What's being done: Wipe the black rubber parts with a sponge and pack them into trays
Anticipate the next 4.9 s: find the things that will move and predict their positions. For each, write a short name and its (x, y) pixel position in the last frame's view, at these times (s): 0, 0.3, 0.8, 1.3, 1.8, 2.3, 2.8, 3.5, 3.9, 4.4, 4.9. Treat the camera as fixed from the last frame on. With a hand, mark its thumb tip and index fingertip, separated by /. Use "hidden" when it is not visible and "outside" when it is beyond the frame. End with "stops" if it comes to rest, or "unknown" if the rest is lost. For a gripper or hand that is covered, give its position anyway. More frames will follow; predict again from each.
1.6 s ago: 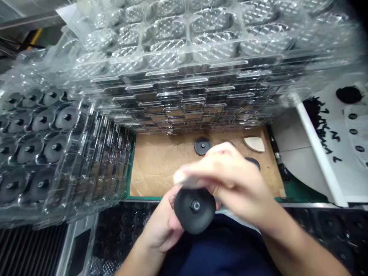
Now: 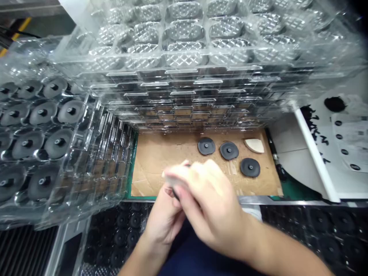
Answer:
black oval rubber part: (176, 189) (191, 187) (188, 177) (186, 179) (186, 179) (186, 185) (186, 194) (190, 198) stops
beige wedge sponge: (175, 182) (203, 195) (217, 165) (219, 172) (179, 196) (201, 186) (212, 181) (207, 182) (207, 183) (204, 184) (198, 184)
left hand: (189, 193)/(189, 171) (200, 199)/(186, 165) (187, 183)/(181, 161) (184, 184)/(180, 162) (194, 192)/(190, 174) unknown
right hand: (190, 193)/(173, 183) (219, 206)/(203, 193) (217, 173)/(208, 168) (216, 175)/(208, 165) (193, 194)/(177, 188) (192, 190)/(173, 194) (207, 182)/(201, 178) (204, 186)/(196, 181) (203, 188)/(196, 183) (202, 190)/(193, 184) (202, 190)/(193, 185)

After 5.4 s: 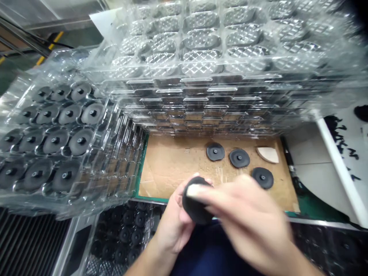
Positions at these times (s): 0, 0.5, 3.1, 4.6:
black oval rubber part: (197, 202) (187, 186) (196, 220) (195, 200)
beige wedge sponge: (197, 192) (218, 182) hidden (201, 177)
left hand: (197, 205)/(196, 177) (189, 191)/(183, 168) (187, 210)/(200, 177) (183, 208)/(196, 175)
right hand: (226, 195)/(206, 183) (215, 183)/(206, 180) (201, 191)/(180, 196) (220, 179)/(198, 180)

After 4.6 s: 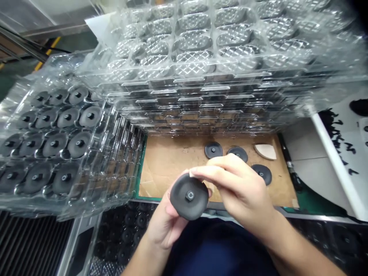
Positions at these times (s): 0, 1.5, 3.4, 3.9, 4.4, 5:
black oval rubber part: (189, 197) (225, 225) (159, 200) (167, 201) (174, 192) (183, 182)
beige wedge sponge: (195, 175) (270, 241) hidden (163, 185) (169, 171) (180, 202)
left hand: (177, 205)/(191, 173) (227, 250)/(217, 192) (138, 212)/(165, 181) (151, 216)/(173, 181) unknown
right hand: (213, 176)/(193, 177) (278, 242)/(264, 232) (193, 187)/(188, 190) (170, 186)/(154, 193) (179, 175)/(163, 177) (186, 204)/(169, 199)

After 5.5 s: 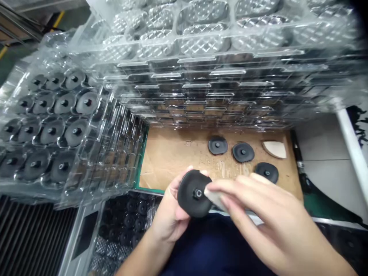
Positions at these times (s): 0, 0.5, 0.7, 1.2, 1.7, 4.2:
black oval rubber part: (195, 193) (193, 214) (180, 199) (178, 200) (183, 203) (196, 215)
beige wedge sponge: (216, 198) (214, 170) (214, 163) hidden hidden hidden
left hand: (185, 219)/(192, 171) (181, 198)/(200, 180) (163, 213)/(186, 175) (164, 212)/(184, 176) (165, 219)/(190, 176) (192, 208)/(203, 183)
right hand: (225, 199)/(207, 191) (197, 195)/(175, 202) (217, 160)/(208, 155) (200, 190)/(192, 185) (203, 194)/(194, 188) (196, 198)/(177, 199)

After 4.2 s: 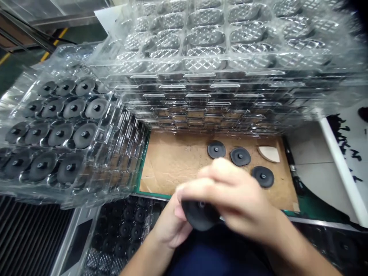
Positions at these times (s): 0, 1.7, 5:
black oval rubber part: (201, 210) (193, 194) outside
beige wedge sponge: hidden (211, 174) (194, 202)
left hand: (198, 203)/(206, 182) (168, 196)/(192, 163) unknown
right hand: (203, 191)/(185, 194) (194, 177)/(193, 169) (327, 267)/(281, 189)

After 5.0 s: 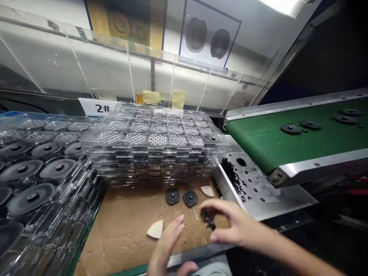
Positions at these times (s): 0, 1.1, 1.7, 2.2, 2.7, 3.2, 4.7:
beige wedge sponge: (155, 229) (142, 220) (141, 229) (159, 224) (177, 226) (175, 206) (166, 201)
black oval rubber part: (208, 218) (118, 230) (134, 227) (153, 217) (155, 211) (157, 211) (158, 225)
right hand: (212, 229)/(201, 204) (143, 228)/(140, 224) (145, 234)/(135, 232) (167, 222)/(158, 217) (175, 234)/(174, 225) (175, 218)/(170, 211) (173, 218)/(163, 217)

